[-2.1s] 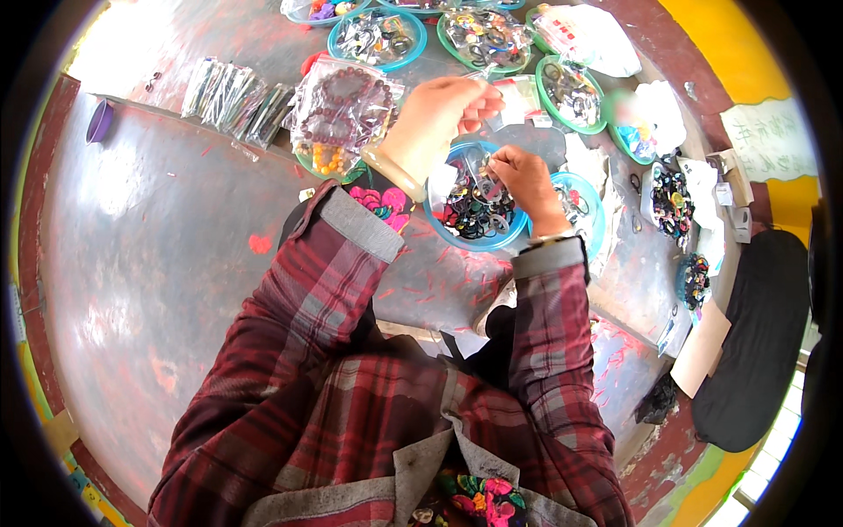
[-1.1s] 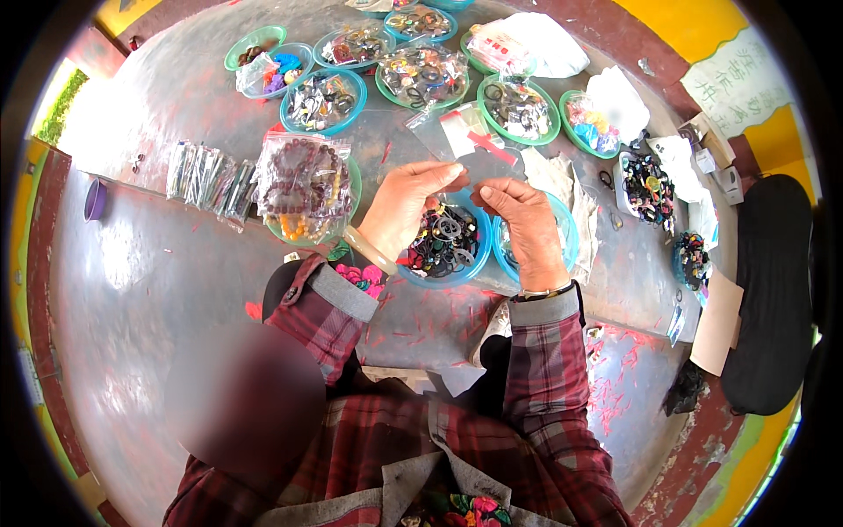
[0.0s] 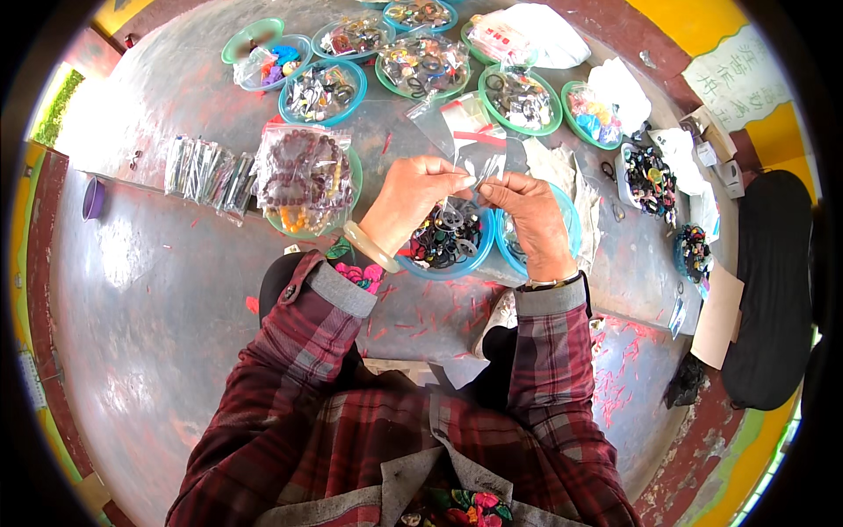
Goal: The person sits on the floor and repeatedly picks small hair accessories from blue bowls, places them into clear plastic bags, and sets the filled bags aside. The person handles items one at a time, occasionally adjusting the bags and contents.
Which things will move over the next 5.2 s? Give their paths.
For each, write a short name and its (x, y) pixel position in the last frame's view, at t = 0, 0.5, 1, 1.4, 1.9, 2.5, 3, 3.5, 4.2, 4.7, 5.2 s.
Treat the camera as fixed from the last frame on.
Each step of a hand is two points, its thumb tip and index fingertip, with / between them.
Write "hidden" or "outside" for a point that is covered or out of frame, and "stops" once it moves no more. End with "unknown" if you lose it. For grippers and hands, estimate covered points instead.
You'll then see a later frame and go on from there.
left hand: (465, 179)/(467, 182) (467, 182)/(471, 179) (457, 174)/(461, 174) (460, 180)/(464, 171) (465, 199)/(474, 190) (463, 194)/(456, 194) (469, 180)/(472, 173) (464, 170)/(469, 172) (464, 186)/(462, 179) (465, 189)/(462, 178) (452, 166)/(460, 164)
right hand: (486, 189)/(481, 187) (481, 193)/(490, 197) (472, 197)/(481, 197) (477, 197)/(477, 197) (486, 193)/(491, 194) (482, 192)/(481, 186) (484, 186)/(484, 187) (480, 187)/(481, 190) (487, 188)/(491, 165) (485, 191)/(483, 187) (503, 178)/(490, 174)

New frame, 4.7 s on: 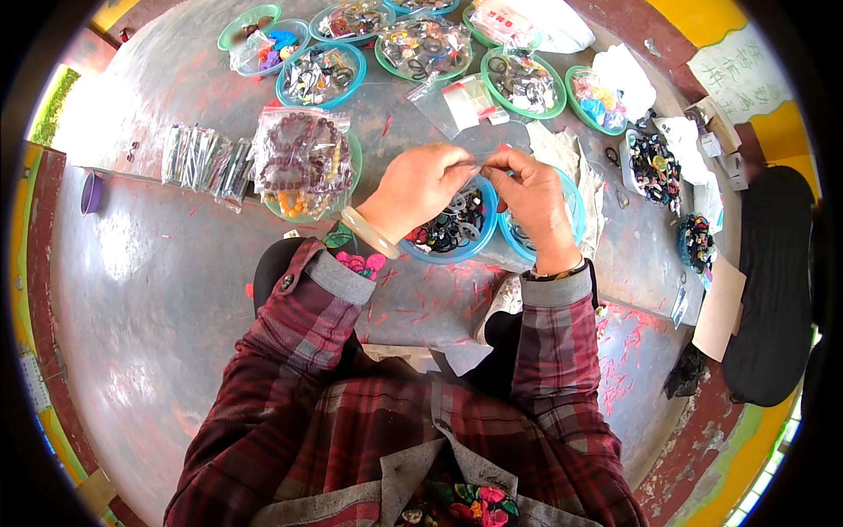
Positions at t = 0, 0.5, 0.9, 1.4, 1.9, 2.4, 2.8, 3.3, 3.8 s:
left hand: (467, 170)/(464, 159) (454, 147)/(462, 145) (467, 160)/(476, 150) (464, 152)/(475, 145) (464, 149)/(471, 138) (459, 144)/(466, 135) (456, 142)/(456, 138) (461, 146)/(467, 148) (457, 140)/(464, 143)
right hand: (489, 172)/(486, 168) (508, 159)/(494, 155) (514, 154)/(489, 166) (527, 145)/(488, 152) stops

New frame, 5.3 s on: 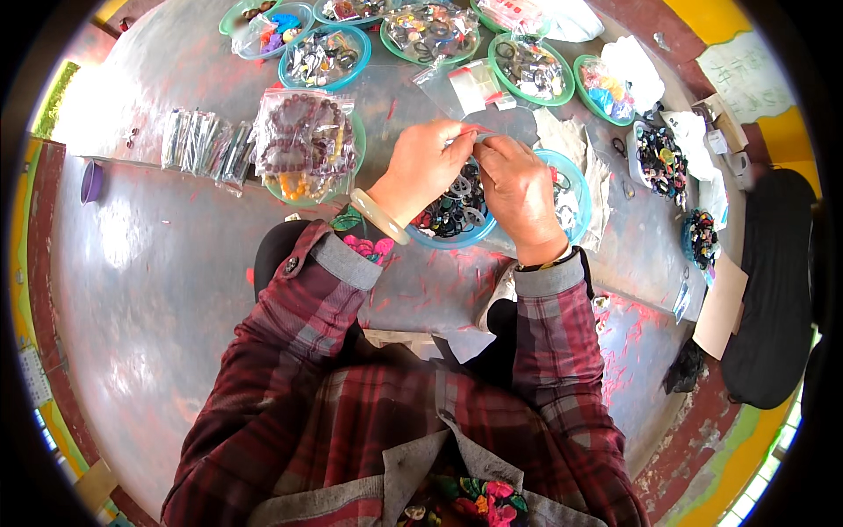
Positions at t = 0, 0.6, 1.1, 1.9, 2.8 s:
small clear zip bag with red strip: (474, 142) (468, 125) (465, 122) (475, 148) (478, 167)
dark hair tie with bead: hidden hidden (471, 213) (510, 138) (482, 156)
left hand: (471, 136)/(469, 129) (456, 119)/(451, 115) (456, 116)/(450, 114) (468, 141)/(462, 139) (469, 152)/(476, 149)
right hand: (487, 163)/(480, 155) (484, 180)/(484, 173) (479, 206)/(479, 206) (528, 149)/(525, 127) (500, 159)/(491, 151)

